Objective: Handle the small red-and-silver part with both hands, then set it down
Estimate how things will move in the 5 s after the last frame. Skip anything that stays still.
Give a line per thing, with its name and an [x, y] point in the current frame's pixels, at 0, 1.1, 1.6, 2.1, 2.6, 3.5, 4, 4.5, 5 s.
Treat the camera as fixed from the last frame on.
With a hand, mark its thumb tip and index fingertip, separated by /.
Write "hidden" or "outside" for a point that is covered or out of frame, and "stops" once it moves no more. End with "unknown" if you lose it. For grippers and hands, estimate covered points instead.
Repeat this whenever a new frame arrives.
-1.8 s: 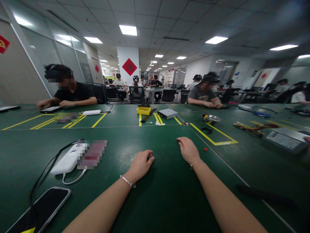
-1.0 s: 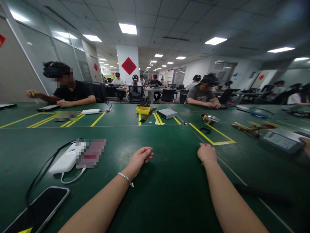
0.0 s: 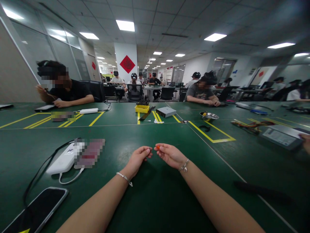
small red plastic piece: [157, 148] [152, 150] [151, 150] [151, 150] [152, 151] [152, 152] [172, 149] [188, 147] [202, 146]
small silver metal part: [151, 150] [152, 153] [151, 153] [151, 153] [151, 153] [151, 153] [171, 150] [187, 147] [201, 145]
left hand: [150, 150]/[152, 150] [155, 154]/[155, 154] [153, 154]/[154, 155] [153, 154]/[154, 154] [152, 153]/[153, 154] [153, 153]/[153, 155] [148, 156]/[150, 152] [148, 159]/[150, 153] [150, 159]/[151, 153]
right hand: [159, 148]/[157, 145] [155, 148]/[152, 148] [155, 148]/[150, 149] [155, 149]/[150, 150] [152, 156]/[149, 150] [152, 156]/[150, 152] [195, 141]/[198, 140] [197, 144]/[202, 142] [152, 161]/[149, 152]

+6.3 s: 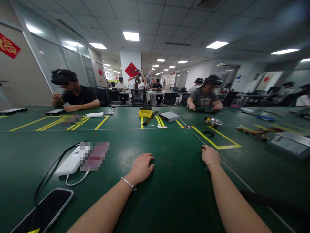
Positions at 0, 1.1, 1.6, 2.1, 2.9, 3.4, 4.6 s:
left hand: [154, 165]/[155, 159] [153, 156]/[154, 158] [154, 156]/[155, 159] [157, 159]/[158, 160] [157, 160]/[158, 160] [157, 160]/[158, 160] [158, 162]/[158, 158]
right hand: [203, 148]/[202, 147] [201, 152]/[200, 148] [193, 151]/[191, 151] [164, 157]/[161, 154] [162, 152]/[164, 156] [161, 154]/[161, 158] [160, 155]/[159, 154]

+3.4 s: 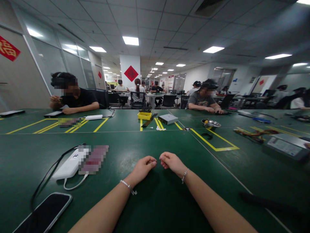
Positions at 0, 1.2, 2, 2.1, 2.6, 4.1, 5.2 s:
right hand: [160, 157]/[160, 160] [159, 157]/[158, 156] [156, 161]/[155, 160] [155, 165]/[155, 160] [156, 164]/[155, 160] [157, 164]/[154, 158] [199, 151]/[202, 153]

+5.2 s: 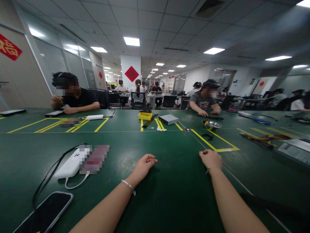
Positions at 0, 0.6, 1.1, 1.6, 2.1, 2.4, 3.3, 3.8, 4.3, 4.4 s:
small silver metal part: hidden [206, 154] [206, 154] hidden hidden hidden [155, 159] stops
left hand: [154, 162]/[155, 159] [155, 167]/[157, 162] [155, 170]/[157, 160] [156, 171]/[158, 164] [156, 171]/[158, 164] [156, 171]/[158, 164] [155, 160]/[155, 161] [154, 159]/[154, 161] [156, 161]/[156, 161] [156, 161]/[156, 161]
right hand: [200, 152]/[203, 153] [185, 152]/[186, 145] [174, 156]/[170, 151] [205, 157]/[201, 154] [203, 153]/[201, 153] [202, 151]/[200, 151] [187, 149]/[188, 143] [204, 155]/[200, 154] [165, 157]/[164, 158] [163, 157]/[163, 159]

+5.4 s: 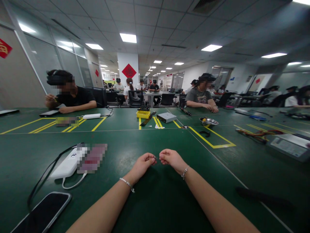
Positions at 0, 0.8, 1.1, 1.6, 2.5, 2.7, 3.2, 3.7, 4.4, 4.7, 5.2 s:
small red plastic piece: hidden hidden [159, 156] [157, 156] [153, 155] [154, 155] [154, 157] [157, 155] [181, 153] [190, 152] [203, 151]
small silver metal part: hidden [156, 159] [156, 157] hidden hidden hidden [154, 159] [157, 157] [181, 154] [190, 153] [204, 151]
left hand: [156, 159]/[156, 159] [156, 160]/[157, 160] [156, 160]/[158, 159] [156, 161]/[158, 161] [154, 158]/[155, 159] [155, 159]/[156, 160] [155, 161]/[157, 161] [155, 160]/[157, 159] [152, 165]/[154, 163] stops
right hand: [159, 156]/[160, 156] [160, 154]/[158, 154] [160, 153]/[159, 154] [156, 156]/[154, 158] [153, 163]/[149, 154] [155, 161]/[151, 156] [155, 162]/[152, 155] [158, 158]/[157, 154] [201, 151]/[203, 151] [202, 148]/[205, 148] [156, 164]/[153, 157]

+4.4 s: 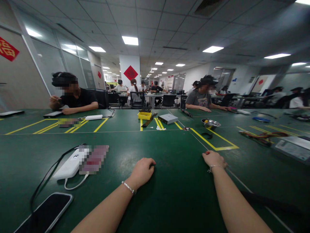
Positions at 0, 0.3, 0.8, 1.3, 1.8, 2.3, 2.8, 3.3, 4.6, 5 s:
small red plastic piece: [183, 155] [192, 155] [206, 154] [206, 154] [206, 154] [206, 154] [206, 154] hidden [173, 154] [160, 158]
small silver metal part: [183, 156] [192, 155] [206, 153] hidden hidden hidden hidden hidden [155, 160] [155, 160]
left hand: [153, 167]/[156, 165] [152, 166]/[154, 166] [152, 166]/[155, 164] [153, 167]/[156, 166] [153, 168]/[157, 167] [154, 166]/[157, 165] [155, 160]/[156, 161] [150, 154]/[152, 156] [156, 160]/[155, 158] [154, 161]/[155, 158]
right hand: [203, 153]/[206, 153] [204, 150]/[208, 150] [158, 166]/[155, 159] [196, 149]/[199, 146] [205, 153]/[205, 154] [198, 150]/[198, 150] [153, 167]/[150, 159] [200, 151]/[201, 148] [173, 158]/[172, 156] [162, 154]/[160, 155]

